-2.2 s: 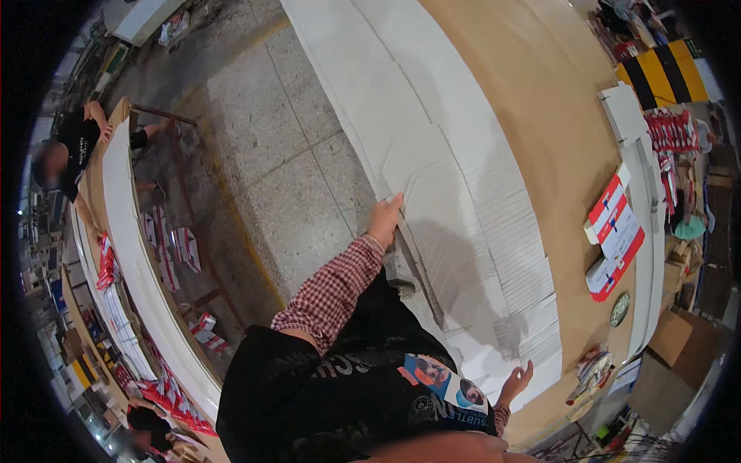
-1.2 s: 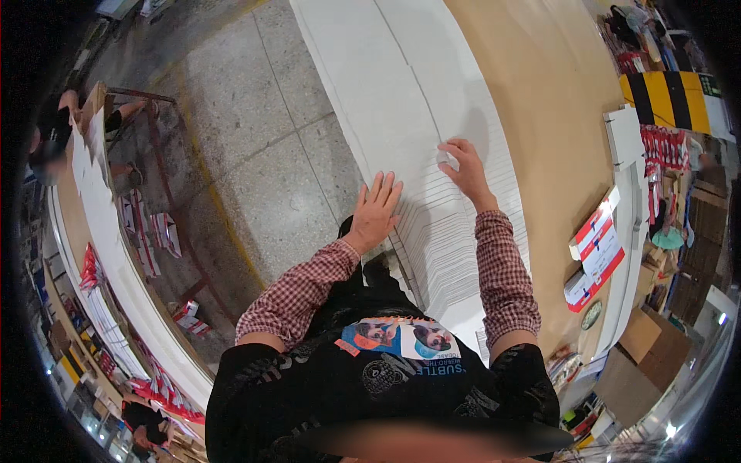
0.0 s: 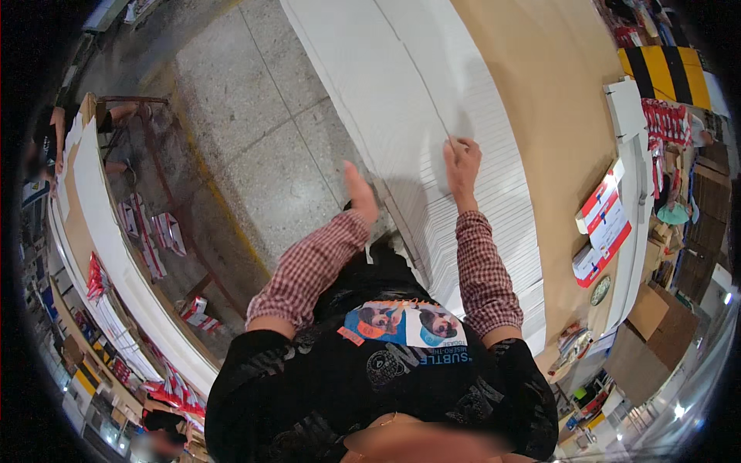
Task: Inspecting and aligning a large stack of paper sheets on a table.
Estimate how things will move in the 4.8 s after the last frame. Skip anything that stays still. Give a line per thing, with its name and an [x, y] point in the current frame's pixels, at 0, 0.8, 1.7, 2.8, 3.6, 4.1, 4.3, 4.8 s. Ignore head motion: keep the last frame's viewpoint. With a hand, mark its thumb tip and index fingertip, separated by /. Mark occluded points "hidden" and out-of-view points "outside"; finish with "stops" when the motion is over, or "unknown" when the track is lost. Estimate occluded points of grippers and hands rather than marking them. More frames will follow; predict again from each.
stack of white cardboard blanks: [426, 214] [438, 224] [429, 231] [433, 226] [439, 230] stops
left hand: [345, 165]/[352, 164] [404, 214]/[406, 181] unknown
right hand: [445, 148]/[454, 137] [449, 167]/[455, 164] [444, 170]/[458, 181] [448, 167]/[458, 178] [453, 174]/[456, 168] [451, 183]/[457, 171] [450, 183]/[454, 169] [449, 176]/[456, 168]

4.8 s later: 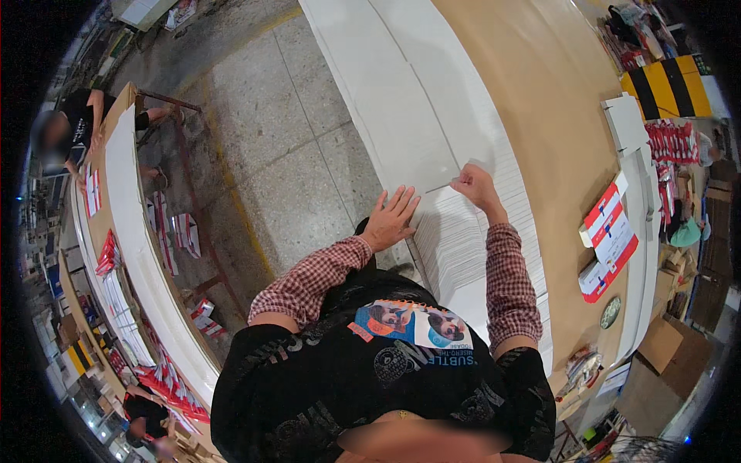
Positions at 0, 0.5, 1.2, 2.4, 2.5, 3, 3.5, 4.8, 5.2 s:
stack of white cardboard blanks: [446, 237] [443, 247] [443, 243] [456, 257] [453, 255] [446, 256] [444, 262] [442, 256] [442, 254]
right hand: [452, 186]/[459, 180] [454, 194]/[457, 192] [453, 186]/[456, 185] [485, 206]/[485, 217] [476, 206]/[480, 218] [483, 205]/[480, 217] [489, 224]/[488, 238] [463, 207]/[467, 215] [466, 205]/[468, 213]

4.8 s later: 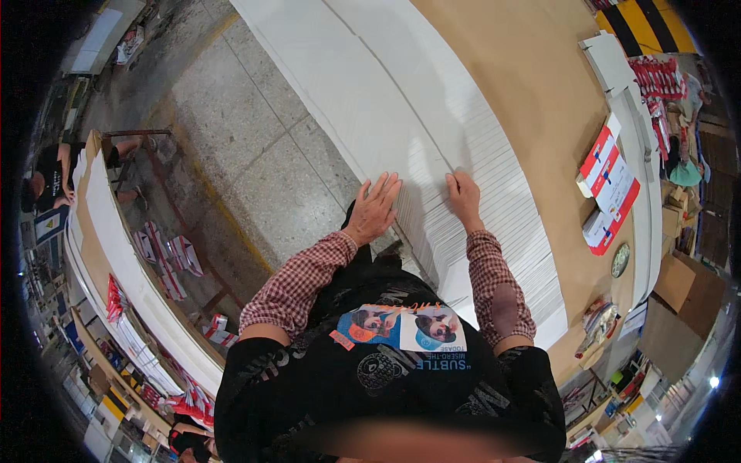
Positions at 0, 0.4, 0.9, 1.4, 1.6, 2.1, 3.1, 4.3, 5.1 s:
stack of white cardboard blanks: [434, 231] [434, 229] [440, 241] [444, 240] [441, 236] [437, 237] [465, 276] stops
left hand: [394, 212]/[400, 184] [398, 206]/[404, 179] [413, 206]/[412, 197] [415, 209]/[412, 197] [414, 206]/[410, 195] [415, 208]/[411, 197] [421, 247]/[410, 227] [432, 256]/[420, 238] [419, 245]/[410, 232]
right hand: [447, 175]/[454, 183] [450, 173]/[455, 181] [462, 198]/[465, 187] [454, 201]/[459, 201] [452, 194]/[455, 198] [460, 191]/[460, 194] [499, 338]/[509, 337] [505, 344]/[513, 343] [508, 349]/[515, 348]

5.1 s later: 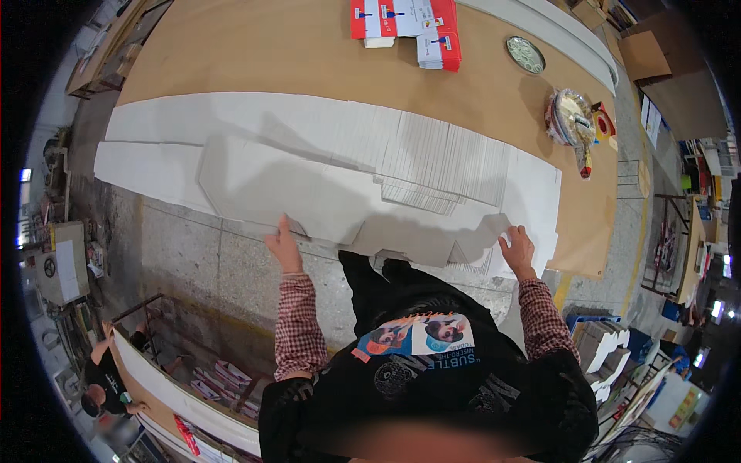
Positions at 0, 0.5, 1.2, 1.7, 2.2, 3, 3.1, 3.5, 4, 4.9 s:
stack of white cardboard blanks: [347, 208] [349, 212] [353, 214] [359, 216] [368, 219] [406, 206] [411, 202] [369, 200] [306, 190] [307, 190]
left hand: [286, 221]/[280, 218] [286, 220]/[286, 222] [283, 224]/[279, 226] [278, 222]/[283, 223] [274, 221]/[278, 229] [314, 220]/[330, 219] [320, 218]/[337, 219] [304, 218]/[327, 216] [271, 211]/[252, 199] [285, 214]/[264, 195]
right hand: [502, 240]/[510, 232] [507, 239]/[515, 232] [511, 240]/[519, 234] [512, 240]/[520, 233] [515, 239]/[523, 233] [537, 219]/[539, 223] [525, 209]/[527, 209] [331, 153]/[324, 149] [263, 154]/[263, 148] [265, 147]/[268, 143]

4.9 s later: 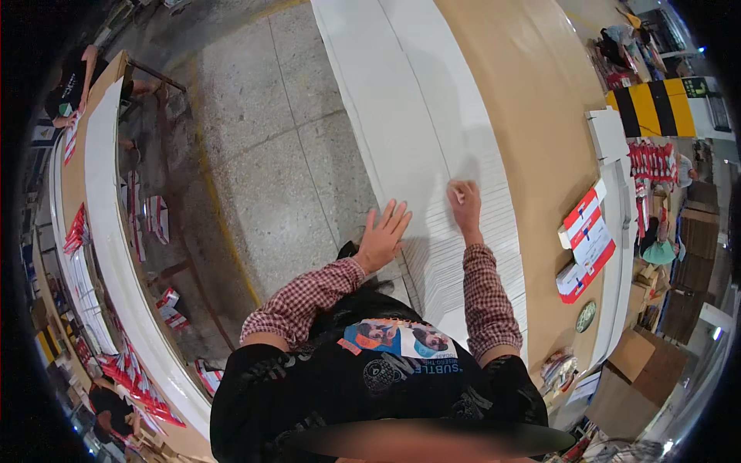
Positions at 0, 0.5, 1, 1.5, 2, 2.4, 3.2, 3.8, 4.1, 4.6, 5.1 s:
stack of white cardboard blanks: [431, 249] [430, 251] [423, 245] [417, 225] [408, 209] [421, 228] [441, 268] [432, 271] [438, 260] [441, 264] [435, 265]
left hand: [400, 243]/[408, 215] [401, 242]/[407, 214] [386, 208]/[364, 186] [334, 157]/[340, 155] [329, 103]/[339, 101] [349, 142]/[334, 123] [402, 241]/[401, 213] [399, 244]/[402, 214] [404, 246]/[407, 216] stops
right hand: [451, 189]/[455, 188] [444, 189]/[453, 199] [454, 185]/[455, 187] [445, 144]/[455, 132] [404, 84]/[410, 72] [458, 124]/[464, 114] [451, 219]/[454, 222] [453, 212]/[456, 224] [458, 215]/[459, 220] [463, 232]/[473, 229] [453, 223]/[460, 239]

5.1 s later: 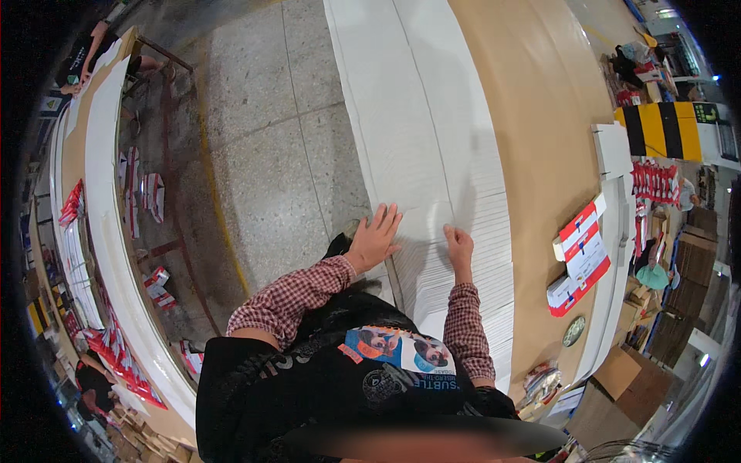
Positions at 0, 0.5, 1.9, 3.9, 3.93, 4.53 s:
left hand: [396, 248]/[398, 215] [394, 247]/[397, 215] [356, 209]/[368, 209] [392, 257]/[397, 231] stops
right hand: [445, 226]/[451, 243] [446, 226]/[452, 237] [462, 223]/[469, 213] [440, 224]/[447, 232] [440, 224]/[447, 231] [441, 220]/[447, 215]

